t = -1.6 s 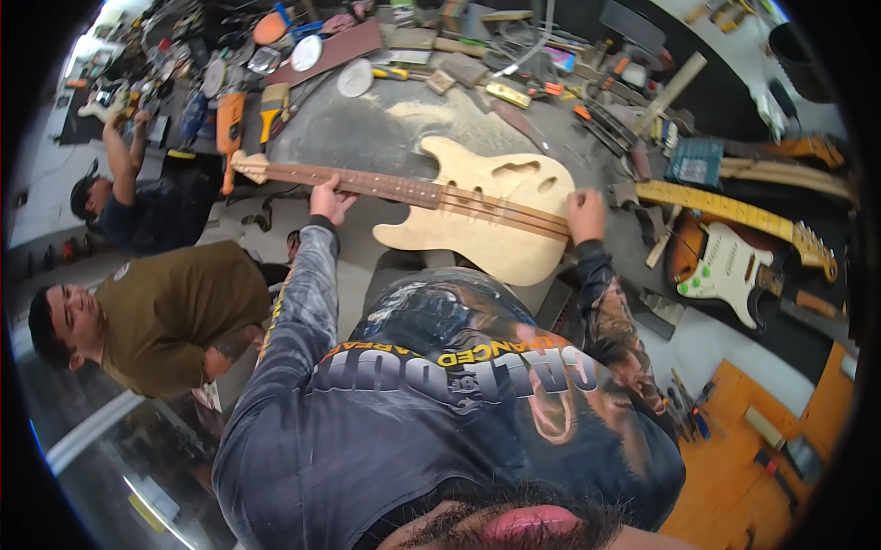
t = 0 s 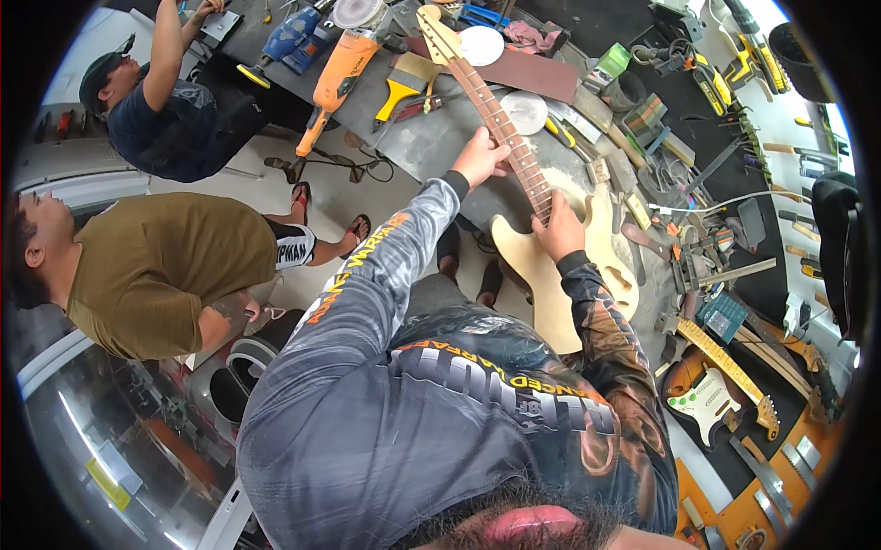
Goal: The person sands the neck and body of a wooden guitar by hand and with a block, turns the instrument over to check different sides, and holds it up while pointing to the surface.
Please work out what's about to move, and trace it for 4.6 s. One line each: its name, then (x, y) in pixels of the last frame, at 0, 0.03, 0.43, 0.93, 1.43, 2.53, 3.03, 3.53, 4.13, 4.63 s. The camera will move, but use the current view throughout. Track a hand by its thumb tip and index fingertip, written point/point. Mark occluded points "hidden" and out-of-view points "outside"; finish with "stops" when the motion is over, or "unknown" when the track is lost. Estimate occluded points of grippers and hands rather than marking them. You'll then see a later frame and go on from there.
unfinished wooden electric guitar: (545, 220) (547, 222) (564, 252) (577, 256) (587, 249) (585, 256) (554, 220) (553, 233) (557, 235) (565, 236)
maroon sandpaper sheet: (509, 69) (509, 69) (509, 69) (509, 69) (521, 71) outside (403, 7) (390, 23) (392, 11) (392, 11)
white round disc: (479, 45) (479, 45) (479, 45) (479, 45) (479, 45) (450, 8) outside outside stops
yellow pencil: (428, 96) (428, 96) (428, 96) (428, 96) (428, 96) (428, 96) (428, 96) (428, 96) (421, 109) (473, 162)
left hand: (508, 141)/(502, 133) (506, 144)/(500, 136) (422, 136)/(419, 122) (417, 98)/(400, 81) (494, 96)/(501, 86) (414, 6)/outside outside outside (414, 98)/(416, 88) (468, 144)/(461, 136)
right hand: (536, 215)/(554, 190) (536, 217)/(554, 191) (556, 252)/(571, 221) (567, 255)/(582, 227) (575, 243)/(595, 216) (572, 252)/(594, 224) (545, 220)/(561, 191) (546, 236)/(559, 205) (550, 236)/(562, 206) (555, 237)/(568, 206)

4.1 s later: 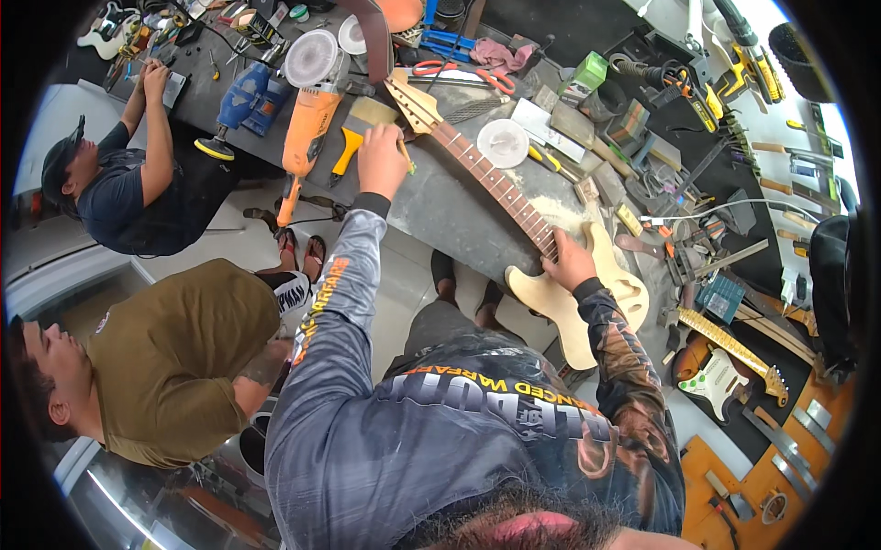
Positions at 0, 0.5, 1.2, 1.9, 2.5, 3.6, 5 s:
unfinished wooden electric guitar: (555, 256) (563, 258) (571, 258) (564, 258) (569, 256) (562, 264) (573, 266)
yellow pencil: (406, 154) (465, 201) (506, 199) (486, 214) (486, 214) (461, 214) (507, 247)
left hand: (395, 139)/(396, 128) (456, 178)/(448, 170) (501, 165)/(499, 159) (359, 99)/(363, 103) (395, 119)/(392, 116) (445, 241)/(450, 216) (513, 270)/(502, 263)
right hand: (547, 258)/(556, 227) (554, 259)/(563, 227) (561, 256)/(572, 225) (555, 259)/(564, 228) (561, 257)/(571, 234) (559, 267)/(565, 241) (625, 315)/(625, 318)

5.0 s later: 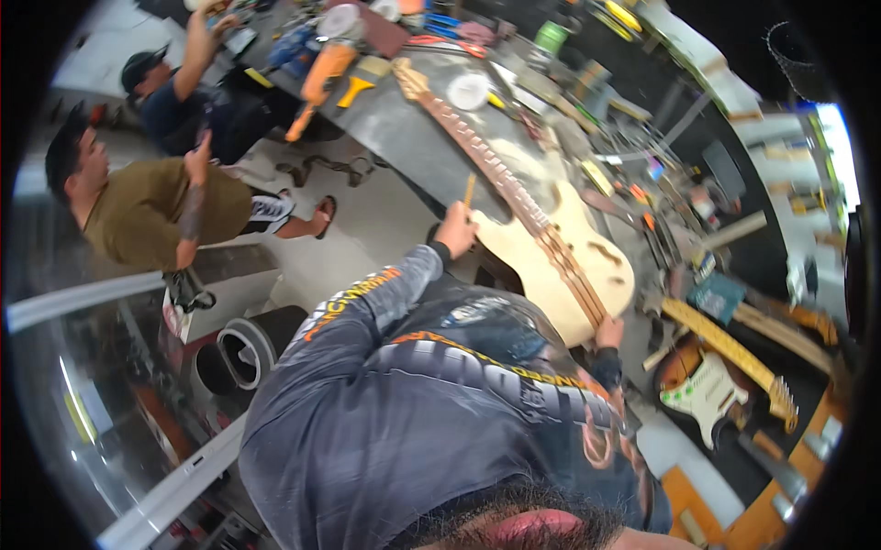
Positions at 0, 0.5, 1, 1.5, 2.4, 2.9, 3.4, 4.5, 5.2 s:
yellow pencil: (469, 192) (463, 191) (452, 232) (424, 262) (500, 245) (597, 254) (601, 248) hidden hidden
left hand: (475, 219)/(465, 210) (472, 219)/(462, 209) (455, 251)/(439, 246) (427, 280)/(411, 275) (489, 262)/(490, 257) (502, 331)/(526, 323) unknown
right hand: (605, 308)/(607, 314) (589, 295)/(613, 284) (525, 272)/(539, 244) (513, 260)/(510, 230) (494, 261)/(492, 258) (589, 243)/(580, 247) (627, 233)/(626, 227) (559, 335)/(558, 327) (591, 327)/(593, 319)

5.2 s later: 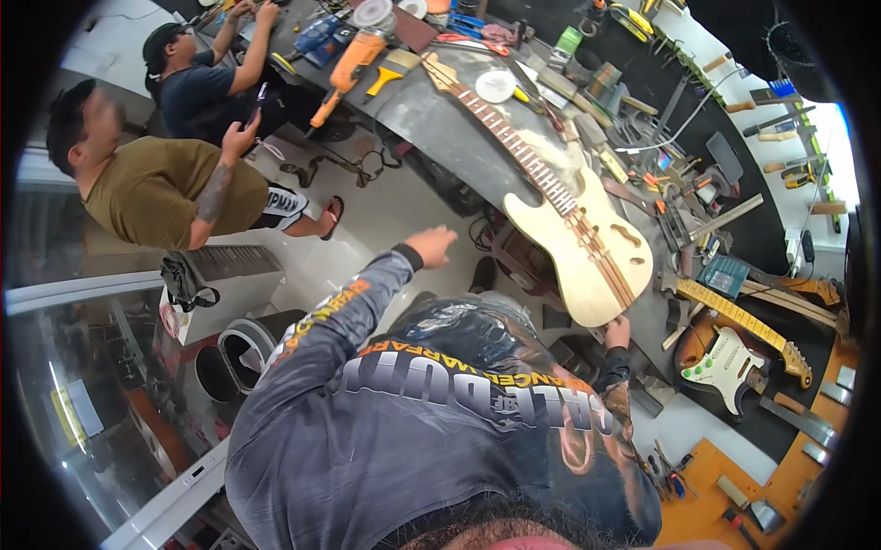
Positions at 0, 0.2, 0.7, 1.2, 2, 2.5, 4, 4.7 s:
left hand: (447, 258)/(454, 235) (487, 223)/(495, 187) (509, 222)/(520, 200) (498, 211)/(508, 185) (497, 212)/(509, 184) (498, 214)/(510, 185) (412, 262)/(406, 249) (408, 271)/(400, 260)
right hand: (612, 321)/(613, 314) (617, 326)/(617, 319) (622, 321)/(624, 314) (631, 298)/(630, 296) (610, 182)/(611, 178) (647, 242)/(649, 232) (582, 253)/(591, 232) (530, 228)/(522, 197)

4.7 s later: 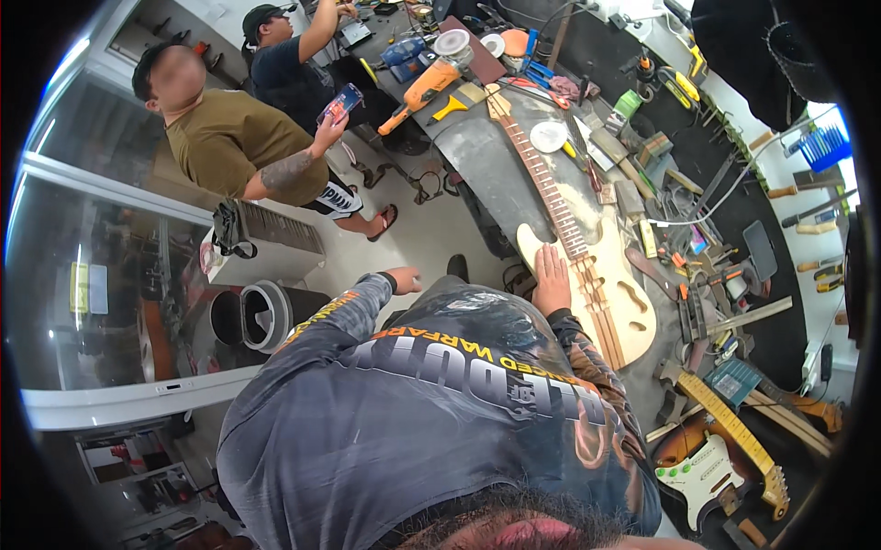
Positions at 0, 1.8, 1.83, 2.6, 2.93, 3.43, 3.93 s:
left hand: (420, 288)/(418, 276) (413, 124)/(411, 109) (413, 128)/(411, 112) (375, 227)/(382, 225) (362, 237)/(369, 234) (367, 234)/(368, 231) (412, 134)/(409, 116)
right hand: (542, 277)/(541, 245) (506, 298)/(514, 293) (494, 317)/(502, 315) (443, 302)/(446, 301) (434, 296)/(436, 292) (429, 248)/(435, 247) (470, 161)/(476, 153)

